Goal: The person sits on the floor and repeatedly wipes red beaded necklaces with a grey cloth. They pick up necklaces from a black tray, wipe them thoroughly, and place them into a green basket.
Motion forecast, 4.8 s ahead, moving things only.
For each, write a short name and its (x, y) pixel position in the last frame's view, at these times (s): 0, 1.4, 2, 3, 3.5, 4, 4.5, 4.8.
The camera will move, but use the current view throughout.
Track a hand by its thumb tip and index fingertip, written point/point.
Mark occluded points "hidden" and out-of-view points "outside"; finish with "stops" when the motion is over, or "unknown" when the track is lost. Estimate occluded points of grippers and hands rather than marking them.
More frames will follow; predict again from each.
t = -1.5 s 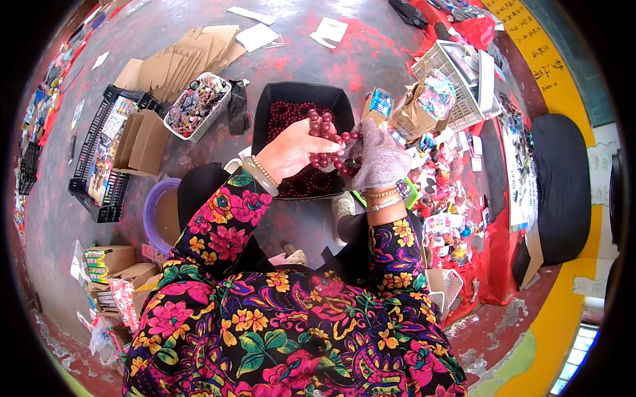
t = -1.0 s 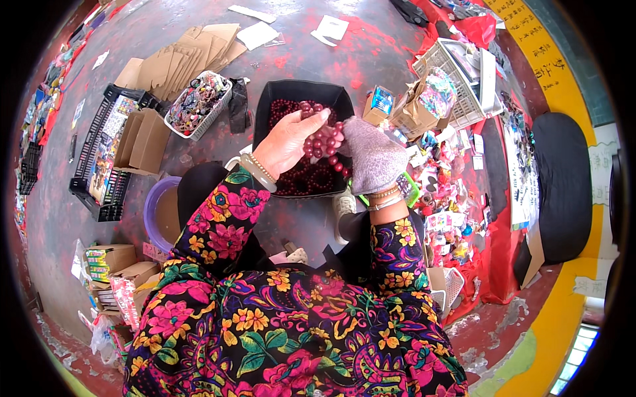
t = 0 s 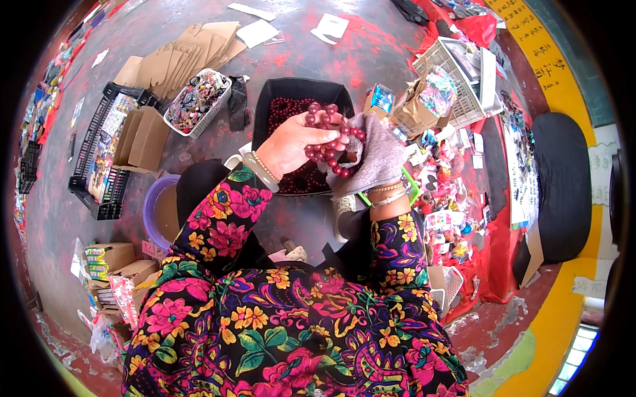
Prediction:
bunch of dark red bead strands: (332, 138) (318, 123) (322, 132) (327, 134) (325, 143) (321, 138) (321, 140) (323, 143)
left hand: (332, 131)/(340, 122) (333, 141)/(335, 130) (334, 137)/(334, 123) (329, 127)/(327, 121) (339, 135)/(335, 131) (331, 125)/(330, 121) (329, 122)/(330, 124) (338, 137)/(336, 133)
right hand: (344, 142)/(356, 125) (350, 132)/(349, 121) (345, 144)/(342, 122) (344, 144)/(349, 125) (344, 143)/(346, 129) (349, 151)/(343, 130) (348, 148)/(348, 139) (348, 146)/(351, 139)

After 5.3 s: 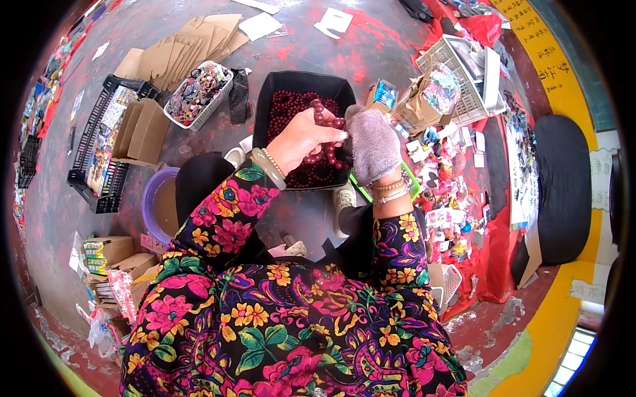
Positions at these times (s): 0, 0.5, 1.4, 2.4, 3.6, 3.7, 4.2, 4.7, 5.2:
left hand: (341, 129)/(339, 126) (338, 122)/(336, 120) (345, 133)/(339, 125) (333, 114)/(330, 112) (343, 133)/(337, 126) (340, 129)/(335, 123) (337, 121)/(335, 116) (339, 125)/(338, 121) (331, 113)/(330, 110)

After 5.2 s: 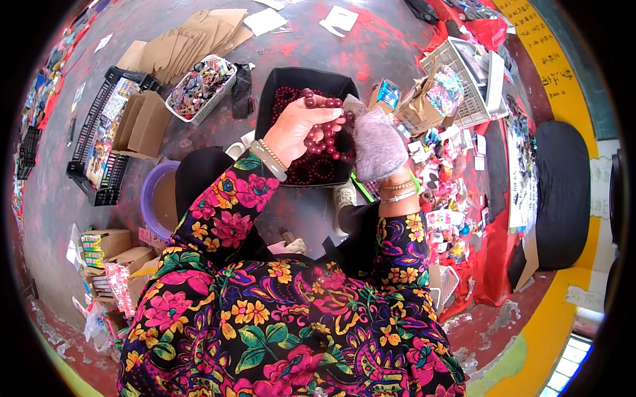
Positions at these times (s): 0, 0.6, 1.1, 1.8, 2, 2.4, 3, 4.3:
bunch of dark red bead strands: (326, 126) (334, 130) (335, 130) (328, 127) (332, 133) (332, 125) (335, 135) (275, 98)
grey cloth: (377, 143) (392, 138) (381, 139) (381, 142) (382, 143) (382, 142) (381, 146) (352, 149)
left hand: (336, 110)/(335, 107) (340, 118)/(340, 114) (342, 116)/(343, 112) (334, 109)/(334, 107) (344, 120)/(344, 117) (337, 110)/(335, 106) (344, 121)/(342, 117) (277, 72)/(283, 73)
right hand: (361, 140)/(357, 125) (366, 130)/(373, 122) (366, 138)/(369, 131) (367, 143)/(364, 127) (369, 139)/(370, 129) (361, 140)/(363, 116) (360, 142)/(368, 126) (354, 177)/(349, 150)

